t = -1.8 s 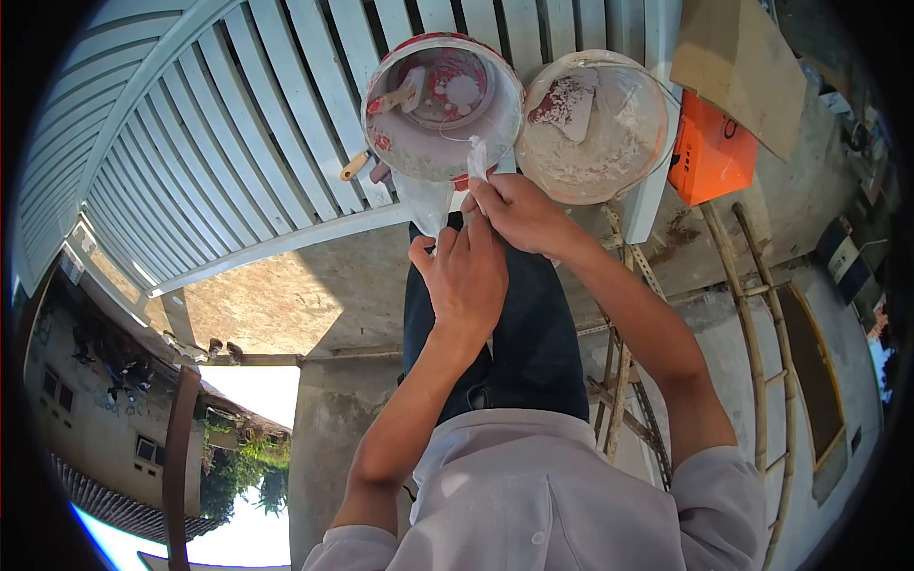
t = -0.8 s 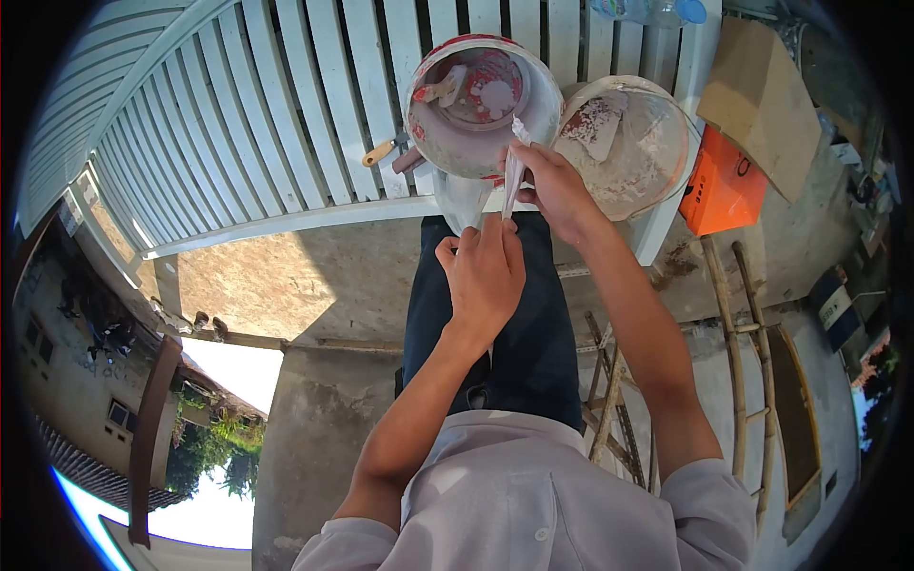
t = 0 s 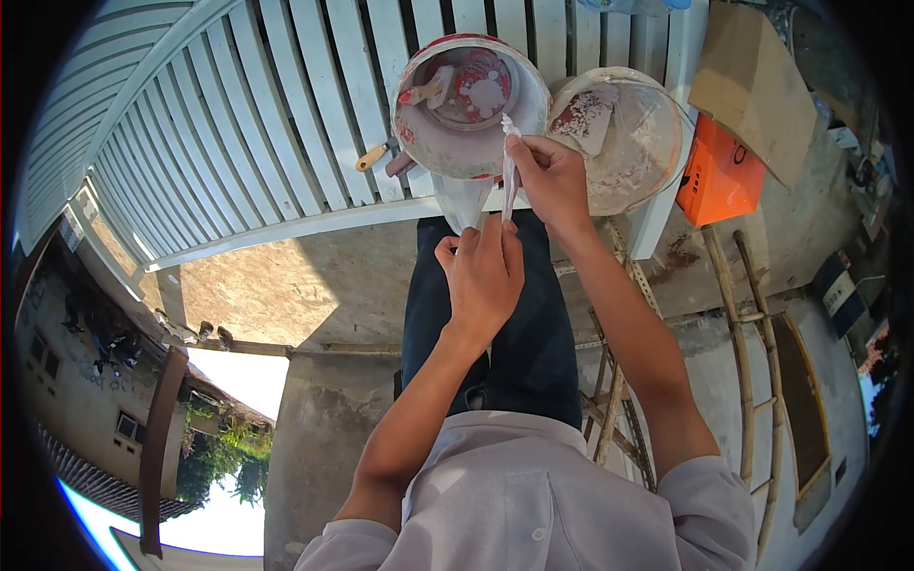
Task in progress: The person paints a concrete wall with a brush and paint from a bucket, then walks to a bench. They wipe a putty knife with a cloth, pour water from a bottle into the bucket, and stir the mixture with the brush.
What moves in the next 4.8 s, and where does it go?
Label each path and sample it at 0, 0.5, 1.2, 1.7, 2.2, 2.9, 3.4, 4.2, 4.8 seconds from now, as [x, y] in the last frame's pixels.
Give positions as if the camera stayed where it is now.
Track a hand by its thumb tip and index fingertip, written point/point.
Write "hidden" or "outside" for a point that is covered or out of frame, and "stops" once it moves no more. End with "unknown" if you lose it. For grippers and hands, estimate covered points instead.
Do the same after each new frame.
crumpled white cloth with clear plastic bag: [508, 174] [507, 175] [509, 174] [515, 170] [533, 181] [526, 195] [541, 198] [591, 209] [746, 204]
left hand: [507, 234]/[506, 230] [506, 233]/[502, 234] [510, 233]/[505, 235] [506, 229]/[501, 224] [509, 232]/[508, 223] [496, 234]/[496, 225] [504, 234]/[503, 227] [533, 244]/[525, 224] [502, 272]/[500, 263]
right hand: [510, 140]/[504, 150] [516, 141]/[521, 138] [517, 140]/[509, 142] [515, 149]/[513, 142] [515, 163]/[511, 150] [507, 170]/[506, 157] [524, 182]/[516, 156] [572, 201]/[562, 170] [714, 210]/[715, 180]

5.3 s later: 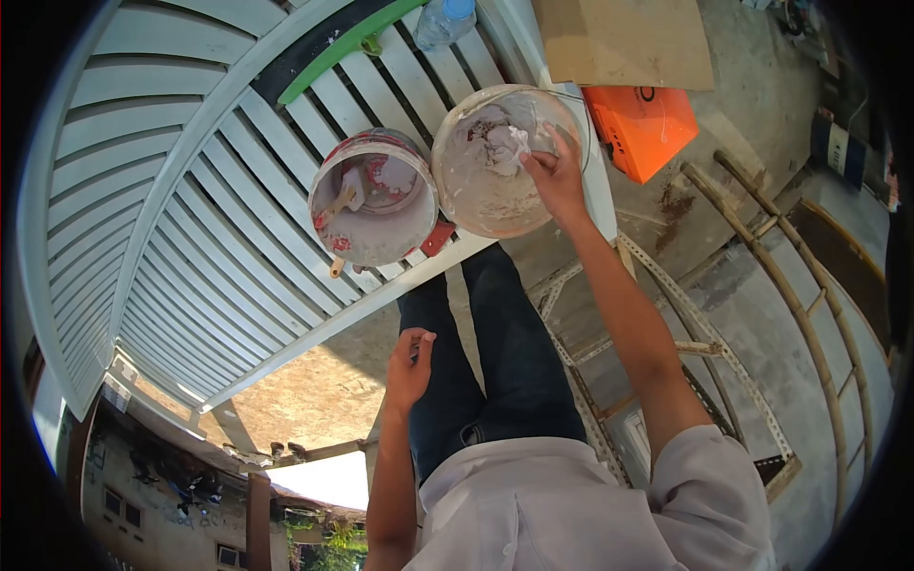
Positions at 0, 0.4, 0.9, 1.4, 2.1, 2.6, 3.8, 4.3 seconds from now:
clear plastic water bottle: [443, 23] [443, 23] [443, 23] [440, 22] [477, 270] [427, 312] [387, 297] [379, 297]
blue bottle cap: [458, 7] [458, 7] [458, 7] [462, 5] [545, 281] [461, 288] [484, 253] [484, 269]
left hand: [428, 336]/[427, 334] [429, 334]/[430, 333] [423, 336]/[425, 335] [421, 337]/[422, 337] [460, 287]/[405, 228] [440, 336]/[408, 289] [410, 317]/[380, 298] [405, 314]/[376, 297]
right hand: [522, 157]/[545, 125] [527, 199]/[553, 157] [545, 100]/[550, 59] [442, 5]/outside [500, 296]/[539, 246] [463, 311]/[474, 276] [481, 267]/[475, 245] [481, 281]/[477, 261]

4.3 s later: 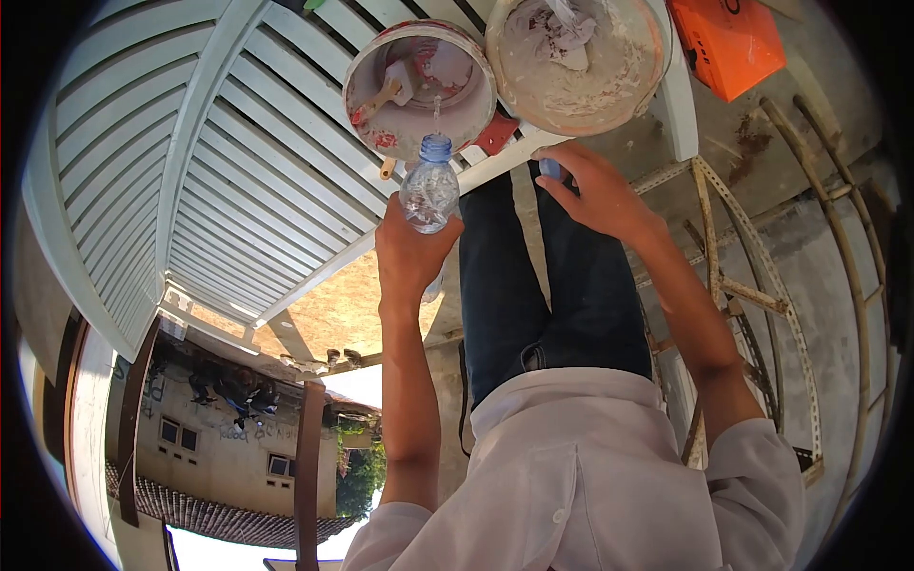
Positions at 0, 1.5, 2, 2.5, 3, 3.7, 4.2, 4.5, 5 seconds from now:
clear plastic water bottle: [430, 197] [446, 218] [442, 221] [448, 211] [445, 205] [444, 202] [441, 197] stops
left hand: [455, 216]/[422, 196] [462, 243]/[428, 223] [455, 244]/[424, 227] [463, 236]/[429, 216] [459, 229]/[425, 210] [460, 226]/[425, 209] [456, 222]/[420, 202] [457, 221]/[422, 203] [452, 214]/[419, 199]
right hand: [546, 181]/[542, 157] [530, 181]/[526, 157] stops

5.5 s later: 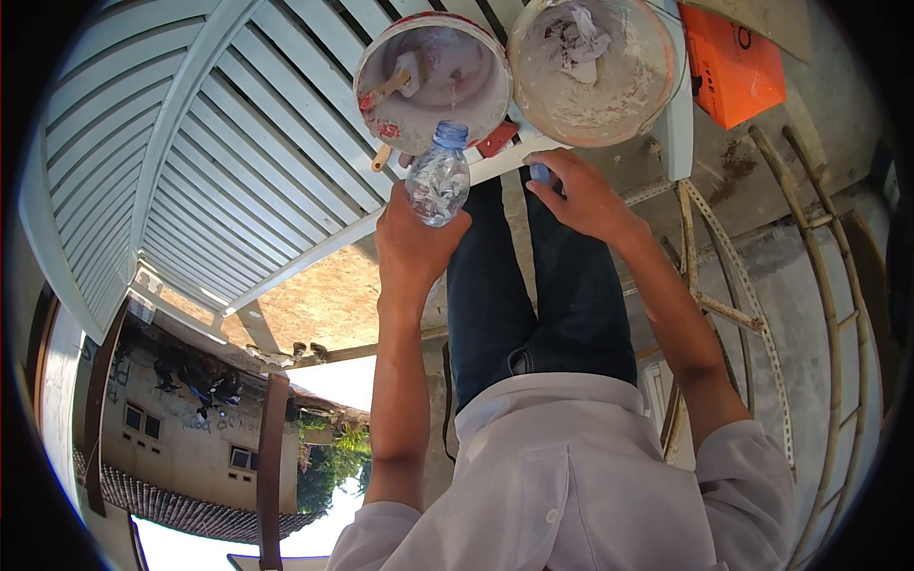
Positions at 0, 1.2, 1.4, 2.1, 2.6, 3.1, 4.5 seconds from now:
clear plastic water bottle: [437, 186] [448, 218] [450, 227] [445, 253] [449, 262] [461, 285] outside
blue bottle cap: [540, 174] [502, 180] [494, 208] [490, 243] [489, 257] [501, 282] hidden
left hand: [460, 212]/[424, 193] [467, 238]/[426, 197] [467, 243]/[438, 200] [457, 274]/[441, 227] [461, 287]/[448, 236] [464, 319]/[467, 266] [385, 157]/[361, 152]
right hand: [534, 185]/[532, 161] [510, 199]/[496, 165] [507, 228]/[485, 204] [494, 269]/[485, 227] [506, 275]/[493, 250] [518, 299]/[513, 273] outside

